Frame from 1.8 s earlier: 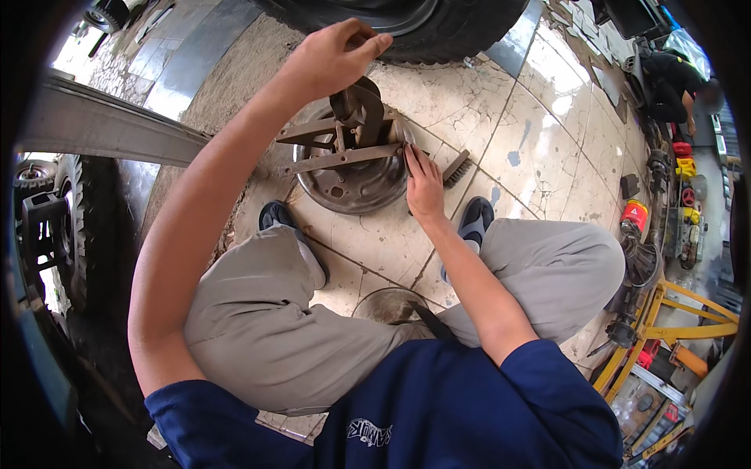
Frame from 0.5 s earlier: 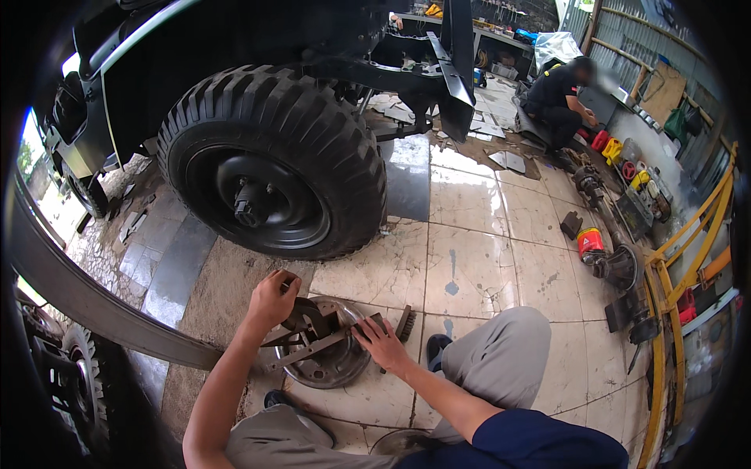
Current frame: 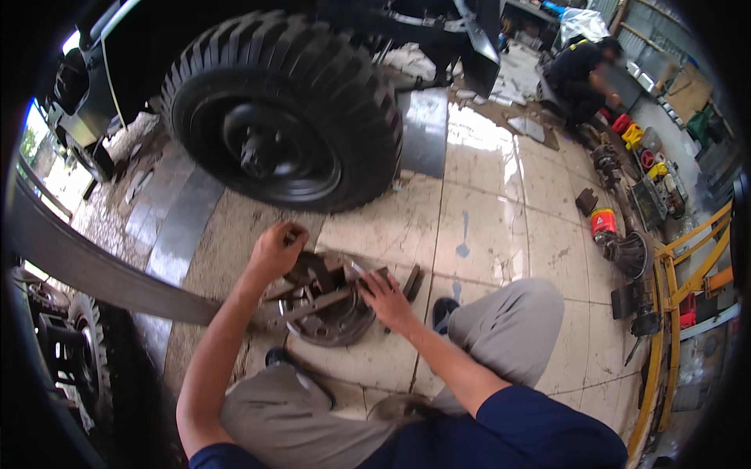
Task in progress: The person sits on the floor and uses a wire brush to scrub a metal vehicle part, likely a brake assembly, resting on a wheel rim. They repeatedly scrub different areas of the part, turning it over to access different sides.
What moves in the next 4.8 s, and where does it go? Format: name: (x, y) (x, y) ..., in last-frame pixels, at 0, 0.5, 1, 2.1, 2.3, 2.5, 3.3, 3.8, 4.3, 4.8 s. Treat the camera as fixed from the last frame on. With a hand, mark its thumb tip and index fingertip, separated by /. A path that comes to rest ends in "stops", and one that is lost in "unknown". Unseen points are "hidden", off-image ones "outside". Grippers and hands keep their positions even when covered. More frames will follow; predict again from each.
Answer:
piece of reddish-brown sandpaper: (371, 278) (407, 264) (354, 273) (347, 298) (338, 310) (331, 320) (280, 293) (278, 295) (273, 293) (281, 283)
left hand: (305, 237)/(302, 233) (320, 230)/(309, 226) (322, 227)/(312, 223) (312, 223)/(307, 219) (314, 221)/(307, 217) (307, 213)/(304, 211) (290, 327)/(286, 286) (282, 323)/(281, 289) (278, 324)/(274, 291) (289, 304)/(282, 276)
right hand: (373, 302)/(359, 285) (410, 284)/(395, 263) (364, 291)/(346, 276) (359, 318)/(341, 299) (351, 328)/(331, 311) (339, 339)/(319, 322) (273, 240)/(264, 223) (259, 260)/(259, 260) (328, 224)/(319, 222) (333, 221)/(319, 209)

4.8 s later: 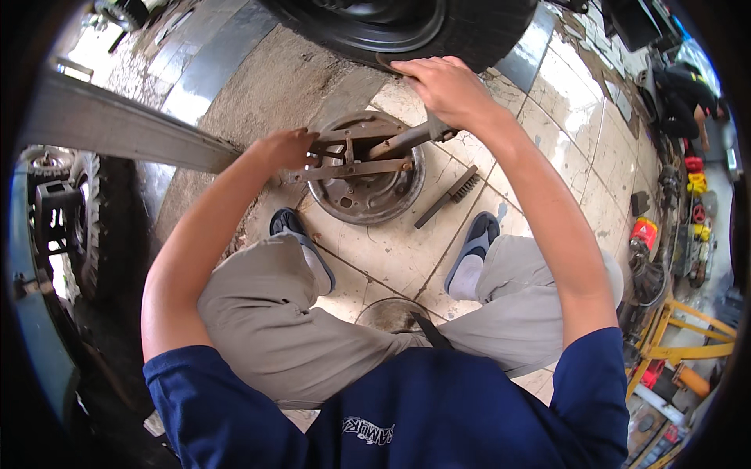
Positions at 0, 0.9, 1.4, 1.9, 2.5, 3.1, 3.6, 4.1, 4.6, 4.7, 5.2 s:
rusty metal pedal and bracket assembly: (371, 152) (374, 148) (403, 136) (393, 134) (396, 138) (385, 144) (382, 138) (389, 143) (381, 137) (379, 148) (372, 140)
piece of reddish-brown sandpaper: (312, 138) (341, 118) (368, 150) (366, 146) (392, 145) (391, 145) (388, 139) (391, 145) (390, 135) (391, 144) (389, 135)
left hand: (316, 164)/(316, 130) (346, 116)/(343, 106) (365, 160)/(367, 137) (367, 153)/(363, 136) (393, 161)/(395, 137) (400, 170)/(398, 144) (393, 161)/(394, 137) (398, 165)/(396, 140) (394, 153)/(397, 129) (396, 165)/(394, 140) (390, 157)/(394, 129)
right hand: (410, 78)/(395, 60) (417, 88)/(421, 73) (423, 96)/(425, 87) (422, 92)/(422, 84) (421, 100)/(419, 91) (424, 102)/(423, 97) (425, 96)/(423, 91) (428, 107)/(425, 102) (428, 104)/(427, 98) (427, 113)/(425, 105) (429, 108)/(426, 99)

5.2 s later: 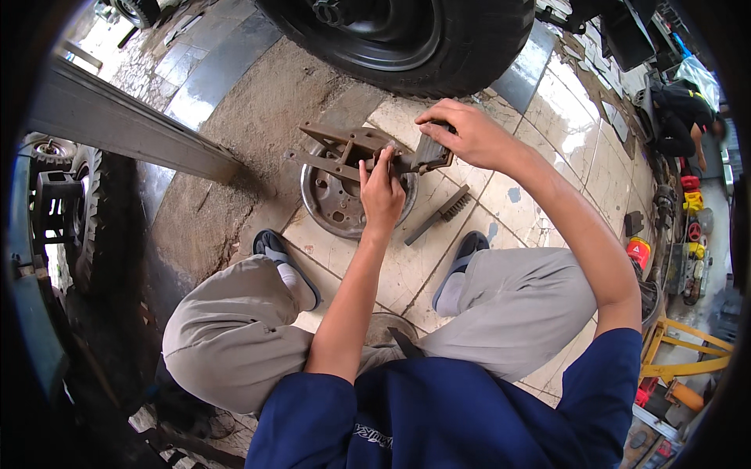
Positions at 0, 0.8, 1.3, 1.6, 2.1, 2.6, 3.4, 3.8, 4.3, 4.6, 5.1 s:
rusty metal pedal and bracket assembly: (367, 158) (385, 156) (376, 162) (384, 158) (383, 157) stops
piece of reddish-brown sandpaper: (386, 154) (391, 161) (347, 153) (367, 162) (373, 159) (369, 159) (381, 154) (378, 158) (392, 152) (385, 148) (368, 158)
left hand: (386, 175)/(391, 148) (395, 182)/(394, 159) (352, 170)/(347, 148) (369, 171)/(369, 153) (376, 169)/(380, 153) (361, 174)/(370, 147) (371, 170)/(378, 146) (372, 174)/(377, 149) (386, 169)/(391, 142) (384, 166)/(383, 138) (366, 175)/(369, 148)
right hand: (425, 130)/(422, 121) (423, 137)/(422, 127) (407, 135)/(404, 128) (408, 135)/(407, 128) (402, 135)/(402, 126) (397, 132)/(397, 124) (397, 133)/(397, 124) (404, 134)/(404, 125) stops

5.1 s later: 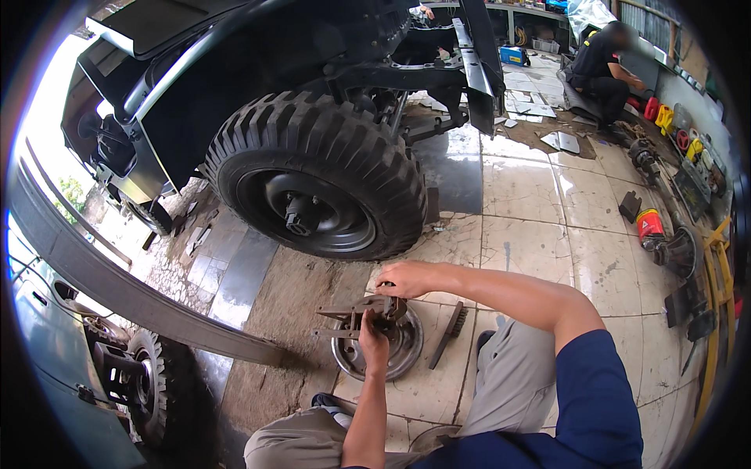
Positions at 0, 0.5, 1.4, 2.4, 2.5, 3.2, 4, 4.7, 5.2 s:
rusty metal pedal and bracket assembly: (367, 317) (366, 315) (355, 323) (358, 329) (359, 330) (357, 323) stops
piece of reddish-brown sandpaper: (371, 317) (380, 309) (382, 311) (387, 314) stops
left hand: (375, 329)/(368, 309) (383, 329)/(374, 305) (392, 325)/(377, 306) (412, 328)/(405, 314) (411, 327)/(406, 314) (398, 329)/(389, 310) (390, 323)/(387, 310) (405, 325)/(394, 301) (395, 324)/(394, 307)
right hand: (376, 294)/(379, 287) (378, 291)/(380, 286) (390, 286)/(389, 279) (382, 286)/(385, 282) stops

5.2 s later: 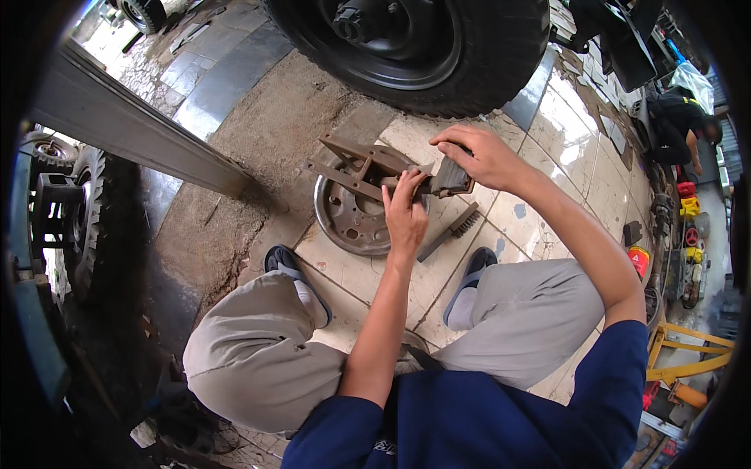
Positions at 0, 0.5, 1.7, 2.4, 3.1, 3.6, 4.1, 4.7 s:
rusty metal pedal and bracket assembly: (385, 179) (389, 179) (378, 181) (404, 180) (412, 181) (407, 181) (392, 181) (391, 176)
piece of reddish-brown sandpaper: (414, 176) (413, 175) (362, 178) (351, 176) (314, 171) (309, 128) (332, 197) (326, 196)
left hand: (412, 196)/(421, 175) (421, 192)/(421, 171) (366, 197)/(363, 175) (353, 209)/(364, 180) (313, 185)/(331, 166) (314, 139)/(327, 135) (327, 187)/(329, 180) (323, 200)/(323, 190)
right hand: (442, 147)/(438, 142) (441, 151)/(435, 145) (445, 147)/(440, 143) (431, 150)/(428, 144) (429, 149)/(441, 136) (440, 145)/(457, 101) (441, 142)/(460, 134) (445, 134)/(451, 129)

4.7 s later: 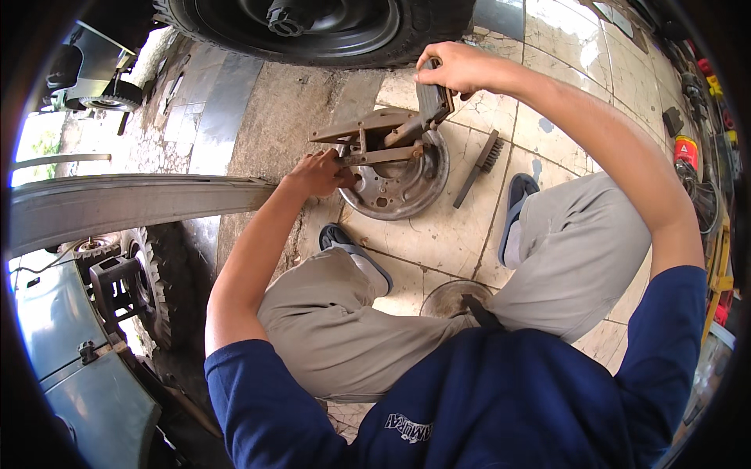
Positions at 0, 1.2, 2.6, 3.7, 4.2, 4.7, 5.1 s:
rusty metal pedal and bracket assembly: (390, 137) (390, 141) (369, 149) (385, 140) stops
piece of reddish-brown sandpaper: (344, 177) (387, 199) (415, 128) (423, 140) (426, 144) (421, 137) (425, 130)
left hand: (341, 181)/(340, 172) (394, 210)/(381, 210) (384, 130)/(370, 110) (370, 190)/(372, 161) (374, 185)/(373, 163) stops
right hand: (413, 78)/(423, 69) (390, 50)/(384, 24) (407, 135)/(402, 122) (433, 161)/(411, 144) (436, 163)/(407, 151) (427, 152)/(402, 139) (428, 144)/(409, 129)

